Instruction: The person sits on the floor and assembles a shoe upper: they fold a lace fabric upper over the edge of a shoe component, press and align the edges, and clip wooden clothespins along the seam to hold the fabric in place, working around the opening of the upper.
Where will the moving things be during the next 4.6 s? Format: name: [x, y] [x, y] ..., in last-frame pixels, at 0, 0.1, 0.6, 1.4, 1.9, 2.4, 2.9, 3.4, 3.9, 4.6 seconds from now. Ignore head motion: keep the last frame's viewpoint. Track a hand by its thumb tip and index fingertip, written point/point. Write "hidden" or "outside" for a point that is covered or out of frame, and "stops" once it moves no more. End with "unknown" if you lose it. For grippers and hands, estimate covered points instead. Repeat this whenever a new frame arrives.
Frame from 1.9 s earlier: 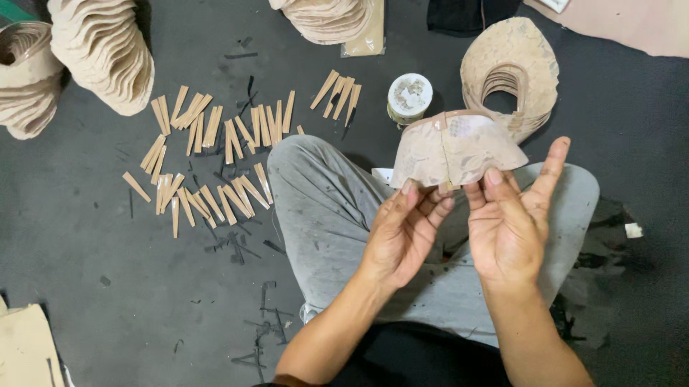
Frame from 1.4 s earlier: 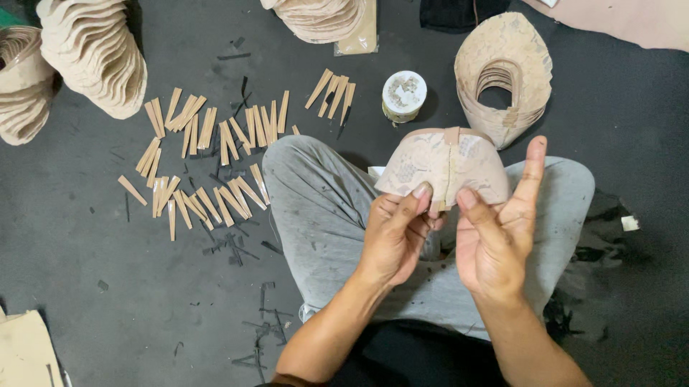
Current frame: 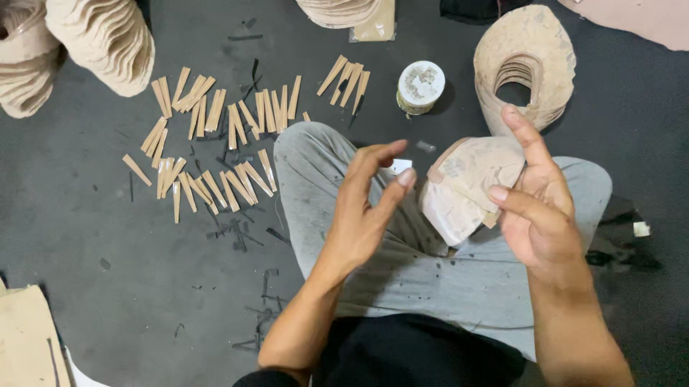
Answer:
beige lace shoe upper: [472, 185] [461, 194] [450, 160] [479, 154] [422, 264] [459, 278] [459, 276] [447, 247] [451, 251] [409, 180]
left hand: [406, 186]/[400, 168] [435, 187]/[439, 174] [435, 201]/[441, 198] [402, 188]/[429, 229] [410, 198]/[415, 194] [415, 212]/[421, 196] [408, 211]/[415, 200] [404, 195]/[415, 193] [409, 203]/[416, 204] [405, 213]/[418, 202]
right hand: [497, 193]/[506, 114] [490, 194]/[499, 117] [464, 205]/[503, 123] [473, 225]/[504, 137] [484, 190]/[504, 124] [455, 195]/[450, 137] [445, 211]/[456, 151] [482, 188]/[496, 133] [477, 198]/[470, 152] [464, 239]/[444, 203]

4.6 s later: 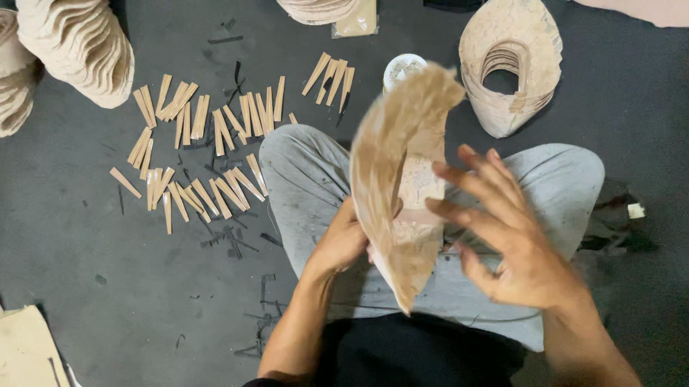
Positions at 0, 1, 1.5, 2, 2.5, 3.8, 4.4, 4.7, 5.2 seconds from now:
beige lace shoe upper: [401, 177] [520, 48] stops
beige lace shoe upper: hidden outside outside outside outside [263, 9] [279, 181] [324, 198] [195, 264]
stack of beige shoe uppers: [319, 10] [319, 10] [319, 10] [319, 10] outside [274, 2] stops
left hand: [398, 211]/[411, 199] [301, 197]/[302, 175] [279, 63]/[285, 50] outside [288, 24]/outside [268, 53]/[268, 44] [292, 156]/[274, 145] [244, 219]/[254, 200] [95, 316]/[114, 286]
right hand: [459, 235]/[436, 200] [472, 107]/[479, 84] [513, 81]/[524, 54] [524, 79]/[530, 63] [525, 71]/[530, 57] [521, 60]/[528, 44] [451, 99]/[452, 77] [379, 114]/[368, 101] [347, 88]/[338, 87]

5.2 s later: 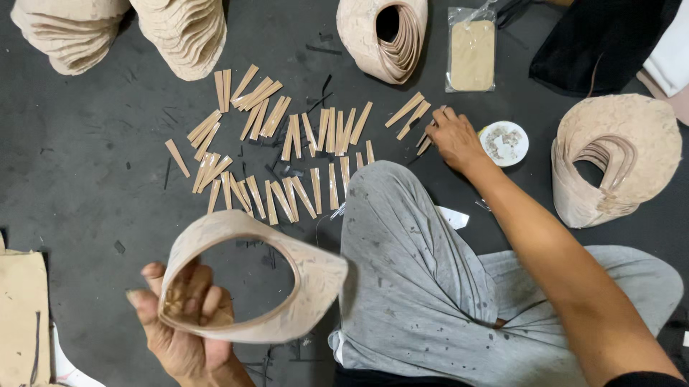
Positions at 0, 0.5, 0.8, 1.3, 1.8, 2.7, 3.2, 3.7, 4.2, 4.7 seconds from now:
beige lace shoe upper: [253, 276] [267, 237] [285, 251] [292, 205] [318, 232] [319, 205] [310, 205] [226, 238] [486, 173] [553, 262]
tapered tan strip: [425, 144] [425, 144] [425, 144] [424, 149] [469, 170] [431, 220] [408, 214] [401, 215] [557, 240] [622, 319]
tapered tan strip: [423, 138] [423, 138] [423, 138] [424, 144] [472, 169] [408, 240] [402, 248] [382, 247] [434, 266] [434, 266]
left hand: [138, 305]/[162, 276] [225, 257]/[219, 241] [234, 263]/[228, 242] [244, 237]/[239, 193] [293, 240]/[224, 207] [371, 215]/[306, 183] [375, 212]/[313, 175] [259, 242]/[210, 212] [444, 207]/[425, 156] [522, 271]/[521, 234]
right hand: [427, 131]/[418, 126] [430, 154]/[419, 147] [431, 130]/[410, 109] [425, 135]/[415, 127] [469, 178]/[460, 157] [452, 203]/[452, 195] [420, 214]/[398, 207] [409, 220]/[389, 208] [552, 249]/[540, 230] [611, 321]/[623, 305]

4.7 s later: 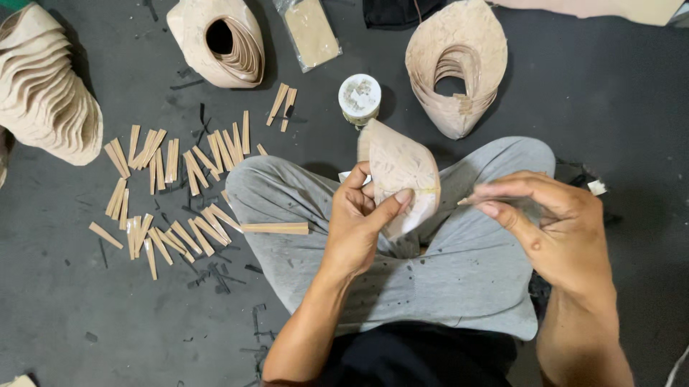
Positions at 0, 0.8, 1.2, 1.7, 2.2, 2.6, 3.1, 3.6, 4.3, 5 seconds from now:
beige lace shoe upper: [401, 177] [399, 191] [399, 193] [398, 193] [398, 194] [395, 194] [392, 204] [380, 191] [378, 207] [369, 204]
tapered tan strip: [484, 198] [472, 212] [469, 215] [466, 216] [464, 216] [463, 217] [464, 220] [474, 230] [469, 206] [453, 248]
left hand: [406, 196]/[395, 165] [407, 219]/[396, 181] [405, 220]/[396, 180] [406, 220]/[397, 187] [405, 221]/[397, 189] [415, 227]/[399, 191] [422, 232]/[405, 193] [415, 227]/[392, 192] [400, 227]/[383, 192] [397, 232]/[369, 201]
right hand: [484, 204]/[484, 186] [461, 217]/[465, 193] [455, 218]/[459, 193] [452, 218]/[456, 193] [449, 218]/[453, 195] [444, 220]/[449, 195] [440, 226]/[442, 195] [441, 234]/[458, 184] [454, 216]/[462, 158] [435, 239]/[446, 223]

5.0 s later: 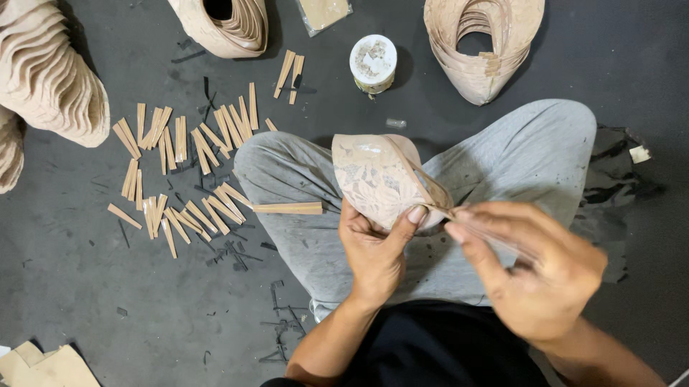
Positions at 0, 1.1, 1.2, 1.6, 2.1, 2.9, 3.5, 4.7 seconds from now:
beige lace shoe upper: [385, 183] [405, 191] [398, 191] [390, 183] [388, 176] [385, 170] [550, 80] [512, 159]
tapered tan strip: [479, 231] [459, 162] [461, 159] [447, 163] [451, 151] [448, 149] [449, 157] [428, 194]
left hand: [416, 212]/[386, 180] [422, 210]/[405, 173] [419, 206]/[400, 172] [415, 199]/[401, 171] [410, 200]/[390, 169] [408, 200]/[382, 167] [414, 193]/[411, 159] [409, 199]/[420, 190]
right hand: [459, 221]/[472, 204] [444, 183]/[440, 182] [449, 179]/[443, 179] [477, 136]/[461, 123] [456, 185]/[492, 124] [489, 163]/[536, 98] [579, 150]/[601, 117] [541, 199]/[535, 152]

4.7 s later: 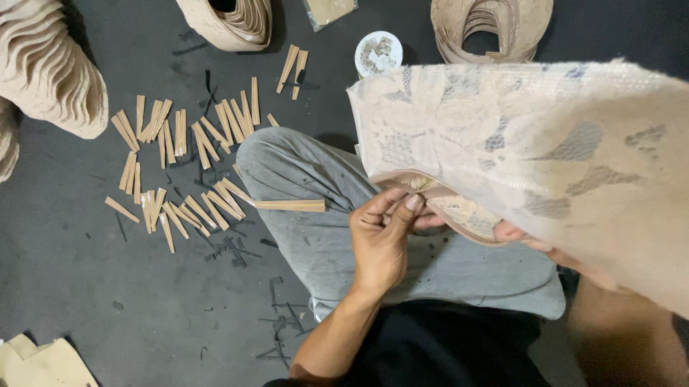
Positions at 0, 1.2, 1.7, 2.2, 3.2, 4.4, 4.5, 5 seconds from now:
beige lace shoe upper: [517, 161] [442, 282] [415, 276] [431, 278] [437, 288] [472, 293] [451, 295] [451, 298]
tapered tan strip: [431, 195] [436, 210] [431, 187] [430, 187] [431, 194] [436, 200] [433, 208] [427, 218]
left hand: [412, 199]/[422, 190] [403, 220]/[409, 214] [400, 212]/[408, 214] [402, 212]/[405, 210] [416, 217]/[414, 205] [425, 214]/[423, 201] [422, 214]/[418, 202] [413, 219]/[411, 207]
right hand: [545, 202]/[541, 155] [460, 191]/[453, 138] [457, 182]/[444, 128] [453, 182]/[442, 127] [454, 191]/[446, 133] [434, 209]/[426, 135] [436, 207]/[435, 133] [435, 242]/[430, 170]

